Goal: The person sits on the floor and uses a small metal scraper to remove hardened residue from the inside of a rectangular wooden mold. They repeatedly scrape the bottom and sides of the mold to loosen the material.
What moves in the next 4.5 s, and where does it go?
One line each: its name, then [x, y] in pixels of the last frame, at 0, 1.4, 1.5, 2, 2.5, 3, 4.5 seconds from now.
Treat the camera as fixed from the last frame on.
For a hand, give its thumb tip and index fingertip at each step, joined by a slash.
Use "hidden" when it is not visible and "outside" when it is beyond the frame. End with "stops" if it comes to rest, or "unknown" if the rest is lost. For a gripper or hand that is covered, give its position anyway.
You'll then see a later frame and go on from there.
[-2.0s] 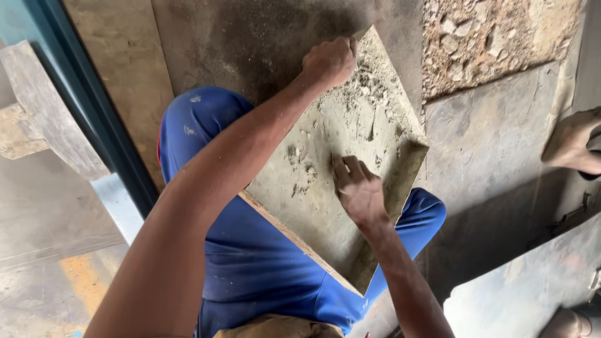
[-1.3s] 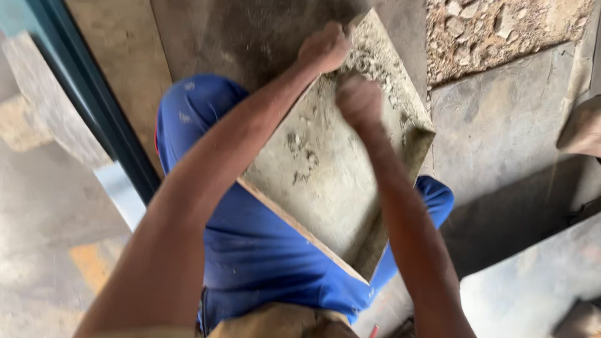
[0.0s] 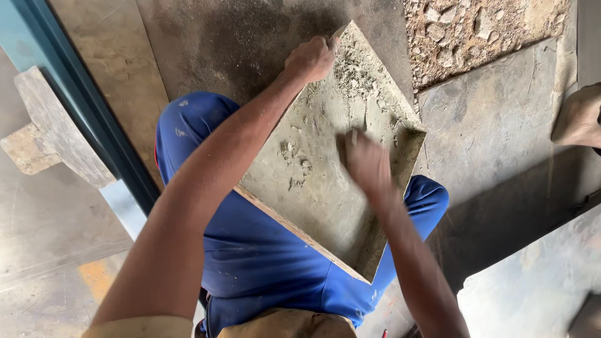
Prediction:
rectangular wooden mold tray: [333, 155] [331, 160] [330, 160] [329, 158] [329, 156] [319, 150] [329, 200]
small flat metal scraper: [347, 145] [328, 88] [327, 87] [338, 62] [388, 112] [394, 189] [367, 235]
left hand: [342, 33]/[329, 55] [336, 34]/[338, 53] [339, 28]/[338, 53] [339, 27]/[336, 52] [343, 33]/[327, 45] [339, 51]/[316, 23] [334, 88]/[313, 90]
right hand: [336, 132]/[340, 133] [323, 93]/[326, 81] [322, 81]/[327, 77] [321, 47]/[326, 55] [378, 102]/[377, 111] [398, 193]/[408, 173] [372, 250]/[361, 233]

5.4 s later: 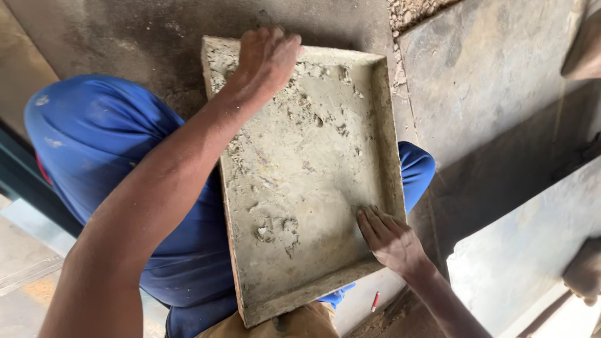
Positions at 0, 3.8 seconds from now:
rectangular wooden mold tray: [302, 174] [303, 158]
small flat metal scraper: [366, 216] [342, 60]
left hand: [292, 44]/[282, 50] [298, 19]/[285, 35]
right hand: [373, 226]/[364, 214] [351, 46]/[347, 37]

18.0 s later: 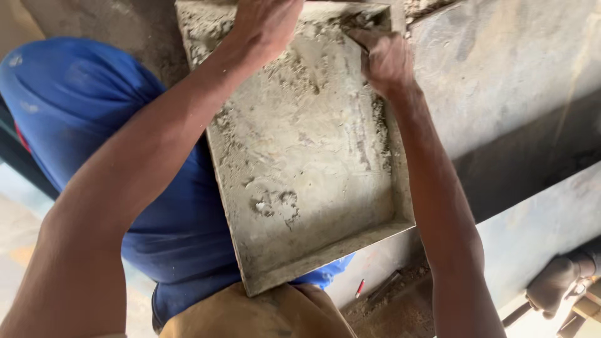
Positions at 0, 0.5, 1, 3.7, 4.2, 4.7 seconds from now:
rectangular wooden mold tray: hidden hidden [305, 138] [313, 134] [318, 133] [314, 137]
small flat metal scraper: [360, 38] [363, 145] [371, 59] [346, 46] [380, 168] [348, 83]
right hand: [359, 35]/[347, 26] [369, 151]/[362, 133] [370, 70]/[360, 60] [351, 37]/[342, 13] [387, 164]/[373, 152] [357, 90]/[345, 76]

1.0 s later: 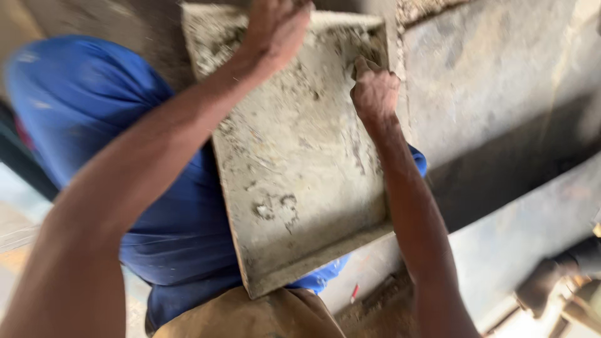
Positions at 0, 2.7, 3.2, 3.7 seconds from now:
rectangular wooden mold tray: [300, 143] [308, 139] [313, 138] [309, 142]
small flat metal scraper: [363, 68] [340, 54] [373, 173] [342, 89]
left hand: [308, 8]/[299, 19] outside/[297, 10] outside/[294, 9] outside/[294, 12]
right hand: [363, 78]/[354, 68] [345, 45]/[336, 23] [380, 169]/[367, 157] [351, 96]/[339, 83]

